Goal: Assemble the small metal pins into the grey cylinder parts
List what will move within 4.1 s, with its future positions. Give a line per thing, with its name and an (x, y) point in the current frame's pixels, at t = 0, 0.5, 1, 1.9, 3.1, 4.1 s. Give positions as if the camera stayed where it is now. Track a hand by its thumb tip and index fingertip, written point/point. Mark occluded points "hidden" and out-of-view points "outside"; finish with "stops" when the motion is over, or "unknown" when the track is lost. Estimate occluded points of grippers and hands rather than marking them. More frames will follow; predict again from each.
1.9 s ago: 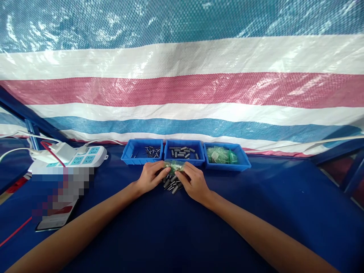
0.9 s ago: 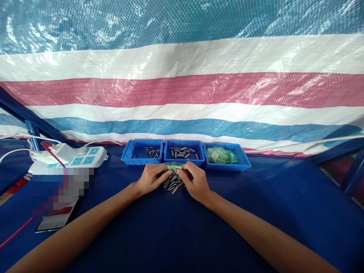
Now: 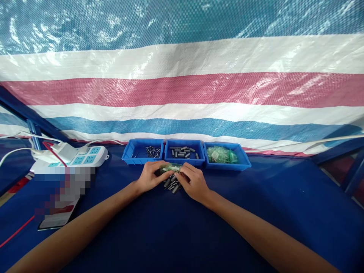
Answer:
left hand: (173, 173)/(172, 169) (173, 171)/(171, 168) (172, 170)/(166, 176) (171, 170)/(169, 172) (170, 166)/(166, 174) (170, 169)/(170, 171)
right hand: (177, 173)/(181, 180) (180, 170)/(181, 176) (178, 170)/(185, 179) (181, 167)/(181, 170) stops

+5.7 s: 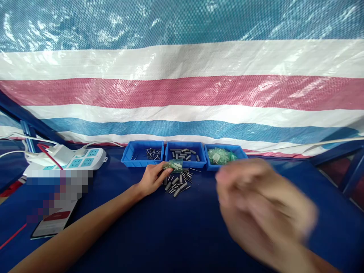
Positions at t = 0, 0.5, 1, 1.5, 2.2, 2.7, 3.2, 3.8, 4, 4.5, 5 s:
small green plastic bag: (175, 166) (175, 165) (176, 164) (177, 166) (176, 168) (174, 169) (178, 162) (220, 155) (218, 155) (217, 155) (221, 156)
left hand: (170, 170)/(170, 170) (171, 170)/(169, 174) (174, 172)/(168, 175) (172, 170)/(171, 171) (173, 173)/(172, 175) (173, 174)/(173, 171) (169, 169)/(168, 156) (167, 167)/(169, 159) stops
right hand: (236, 177)/(225, 192) (182, 172)/(181, 171) (184, 170)/(184, 175) (182, 172)/(182, 173) (180, 173)/(180, 170) (180, 172)/(181, 175) (186, 164)/(188, 168) (227, 154)/(230, 157) (227, 154)/(226, 155) (223, 158)/(222, 151) (201, 178)/(199, 178)

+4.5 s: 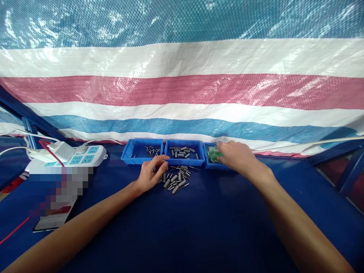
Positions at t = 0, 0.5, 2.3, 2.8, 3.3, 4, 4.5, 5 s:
left hand: (166, 164)/(168, 158) (166, 164)/(169, 158) (170, 168)/(173, 166) (170, 167)/(172, 166) unknown
right hand: (222, 156)/(221, 150) (200, 176)/(198, 176) unknown

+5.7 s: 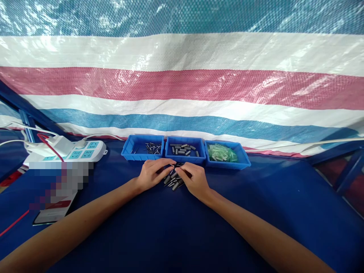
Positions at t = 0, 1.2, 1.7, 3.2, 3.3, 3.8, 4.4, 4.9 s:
right hand: (177, 168)/(180, 176) (179, 170)/(178, 174) (179, 170)/(179, 176) (183, 165)/(179, 164) stops

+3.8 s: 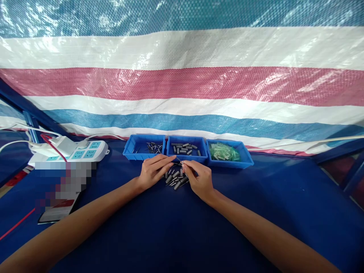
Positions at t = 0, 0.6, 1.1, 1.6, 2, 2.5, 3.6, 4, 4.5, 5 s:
left hand: (170, 165)/(177, 158) (171, 165)/(177, 159) (171, 165)/(174, 160) (171, 165)/(173, 162) (171, 165)/(173, 164) (172, 167)/(174, 165) (171, 166)/(174, 158) (173, 169)/(174, 162) (173, 167)/(172, 166) (165, 163)/(171, 158)
right hand: (185, 166)/(180, 164) (186, 166)/(180, 164) (185, 167)/(179, 166) (184, 167)/(178, 165) (184, 166)/(178, 164) (182, 167)/(178, 167) (182, 167)/(177, 163) (179, 171)/(175, 171) (183, 169)/(180, 172) (181, 169)/(179, 173)

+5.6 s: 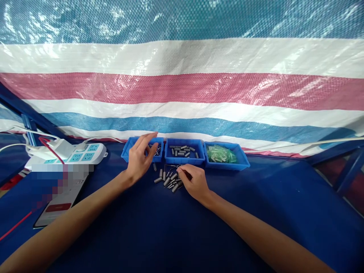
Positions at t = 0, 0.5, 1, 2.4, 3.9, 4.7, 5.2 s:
grey cylinder part: hidden hidden hidden hidden (180, 168) (172, 174) (176, 172)
left hand: (157, 145)/(159, 135) (165, 164)/(169, 161) (166, 164)/(168, 161) (165, 165)/(168, 162) (169, 168)/(170, 164) (167, 170)/(165, 177) (173, 176)/(174, 168)
right hand: (180, 169)/(177, 174) (181, 171)/(177, 170) (181, 173)/(177, 170) (178, 170)/(177, 165) (184, 166)/(182, 178) (173, 179)/(172, 172) (181, 171)/(178, 181)

